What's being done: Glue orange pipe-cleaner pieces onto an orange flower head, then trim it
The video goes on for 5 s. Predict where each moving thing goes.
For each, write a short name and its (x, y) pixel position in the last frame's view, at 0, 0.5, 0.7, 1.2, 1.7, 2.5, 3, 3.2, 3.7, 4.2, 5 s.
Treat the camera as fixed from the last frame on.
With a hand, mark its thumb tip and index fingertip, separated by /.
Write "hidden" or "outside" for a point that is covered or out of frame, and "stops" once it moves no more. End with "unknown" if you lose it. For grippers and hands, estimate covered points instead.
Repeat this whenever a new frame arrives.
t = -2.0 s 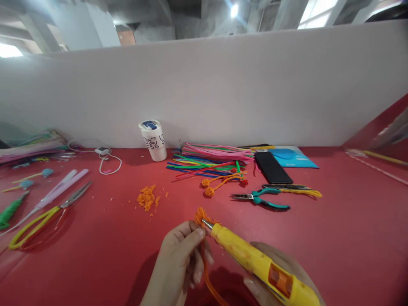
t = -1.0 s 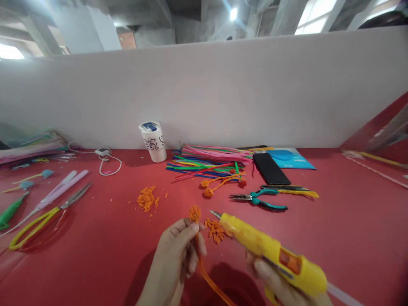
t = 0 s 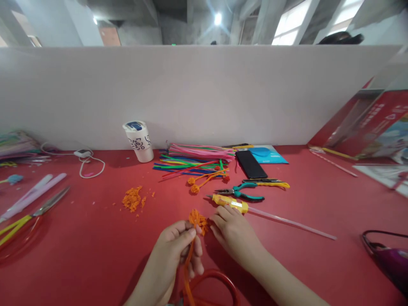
orange pipe-cleaner flower with stem: (195, 219) (198, 222) (199, 221) (208, 231) (210, 235) (209, 231) stops
short orange pipe-cleaner piece: hidden (214, 226) (213, 233) (216, 236) (217, 237) (214, 233) stops
left hand: (197, 227)/(199, 237) (201, 233)/(204, 246) (201, 232)/(205, 245) (207, 241)/(209, 258) (208, 245)/(210, 259) (210, 242)/(214, 263) (210, 240)/(213, 263) (210, 240)/(213, 263) (208, 241)/(212, 260) stops
right hand: (215, 222)/(214, 228) (222, 226)/(218, 230) (220, 228)/(215, 232) (226, 237)/(221, 233) (227, 236)/(222, 234) (219, 237)/(216, 232) (219, 236)/(214, 230) (219, 236)/(212, 232) (221, 234)/(214, 237) stops

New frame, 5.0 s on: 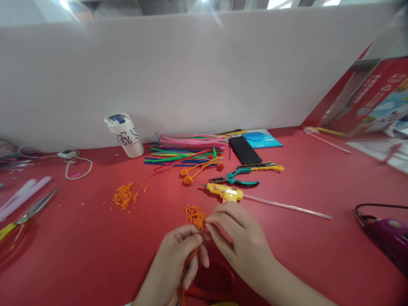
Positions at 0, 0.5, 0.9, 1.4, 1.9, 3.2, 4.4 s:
yellow hot glue gun: (228, 194) (228, 194) (228, 193) (226, 194) (236, 199) (219, 226) (219, 226)
orange pipe-cleaner flower with stem: (200, 220) (200, 220) (195, 216) (186, 211) (176, 205) stops
left hand: (201, 234)/(205, 249) (201, 233)/(205, 247) (197, 226)/(198, 233) (187, 218)/(192, 226) (179, 212)/(183, 218) (178, 214)/(182, 223) (178, 216)/(183, 223)
right hand: (213, 222)/(206, 227) (213, 223)/(207, 226) (225, 202)/(233, 209) (228, 200)/(237, 210) (222, 216)/(217, 218) (208, 231)/(213, 242) (207, 231)/(217, 243)

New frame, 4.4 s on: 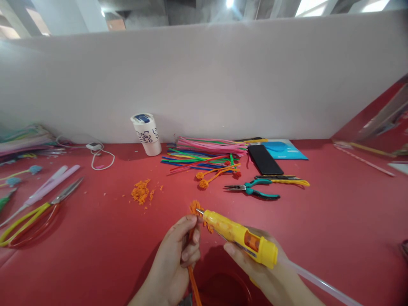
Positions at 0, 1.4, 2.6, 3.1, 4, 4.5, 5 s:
yellow hot glue gun: (241, 236) (244, 216) (236, 216) (283, 216) (250, 243) (248, 242) (252, 216)
orange pipe-cleaner flower with stem: (195, 208) (236, 254) (237, 257) (205, 215) (192, 206) (191, 206) (185, 204)
left hand: (195, 218)/(200, 227) (242, 267)/(245, 274) (242, 267)/(250, 275) (210, 226)/(207, 236) (197, 218)/(195, 227) (196, 218)/(194, 226) (190, 212)/(193, 219)
right hand: (226, 240)/(236, 253) (260, 227)/(245, 217) (254, 231)/(239, 235) (258, 226)/(247, 219) (235, 255)/(228, 233) (234, 251)/(229, 252) (239, 233)/(237, 234)

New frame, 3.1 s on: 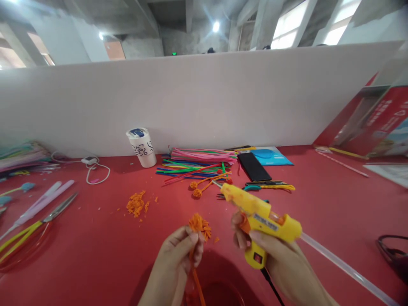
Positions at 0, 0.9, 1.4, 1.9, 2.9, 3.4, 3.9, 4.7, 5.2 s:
yellow hot glue gun: (263, 219) (239, 248) (234, 246) (241, 222) (230, 212) stops
orange pipe-cleaner flower with stem: (196, 224) (185, 216) (184, 216) (178, 214) (193, 222) (210, 237) stops
left hand: (201, 234)/(198, 244) (189, 227)/(187, 236) (188, 227)/(187, 235) (183, 222)/(186, 228) (196, 230)/(197, 240) (213, 248)/(215, 257) (212, 249)/(215, 258) (212, 250)/(210, 263) (213, 248)/(210, 261)
right hand: (244, 230)/(235, 225) (226, 261)/(220, 240) (222, 256)/(220, 259) (230, 239)/(229, 241) (218, 239)/(215, 247) (220, 240)/(219, 242) (220, 240)/(216, 245) (217, 242)/(213, 248) (220, 245)/(217, 248)

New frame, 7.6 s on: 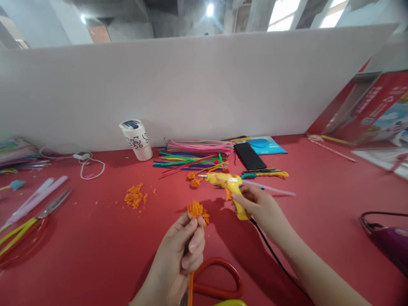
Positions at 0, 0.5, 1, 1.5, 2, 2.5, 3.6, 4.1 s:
yellow hot glue gun: (229, 184) (254, 196) (260, 217) (241, 233) (238, 233) (237, 233) (230, 196) (228, 198)
orange pipe-cleaner flower with stem: (195, 211) (199, 223) (196, 224) (185, 204) (186, 204) stops
left hand: (200, 218)/(202, 224) (197, 227)/(200, 235) (193, 221)/(198, 229) (188, 208)/(192, 218) (190, 209)/(193, 219) (189, 208)/(193, 219) (192, 211)/(195, 218) (192, 213)/(194, 220)
right hand: (233, 195)/(235, 198) (236, 210)/(234, 213) (236, 222)/(231, 217) (225, 241)/(226, 242) (223, 238)/(222, 247) (224, 241)/(226, 250) (228, 204)/(239, 217) (213, 218)/(213, 222)

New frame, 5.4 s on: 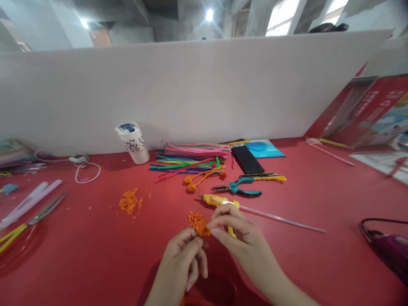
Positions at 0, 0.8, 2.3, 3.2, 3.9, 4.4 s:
orange pipe-cleaner flower with stem: (203, 229) (202, 229) (203, 230) (205, 230) (200, 253) (194, 246)
left hand: (202, 236)/(204, 248) (203, 238)/(206, 250) (205, 239)/(203, 252) (208, 240)/(206, 254) (202, 252)/(209, 255) (192, 245)/(202, 244)
right hand: (212, 229)/(208, 233) (213, 231)/(209, 232) (215, 233)/(211, 237) (219, 237)/(213, 240) (213, 249)/(201, 250) (225, 213)/(234, 225)

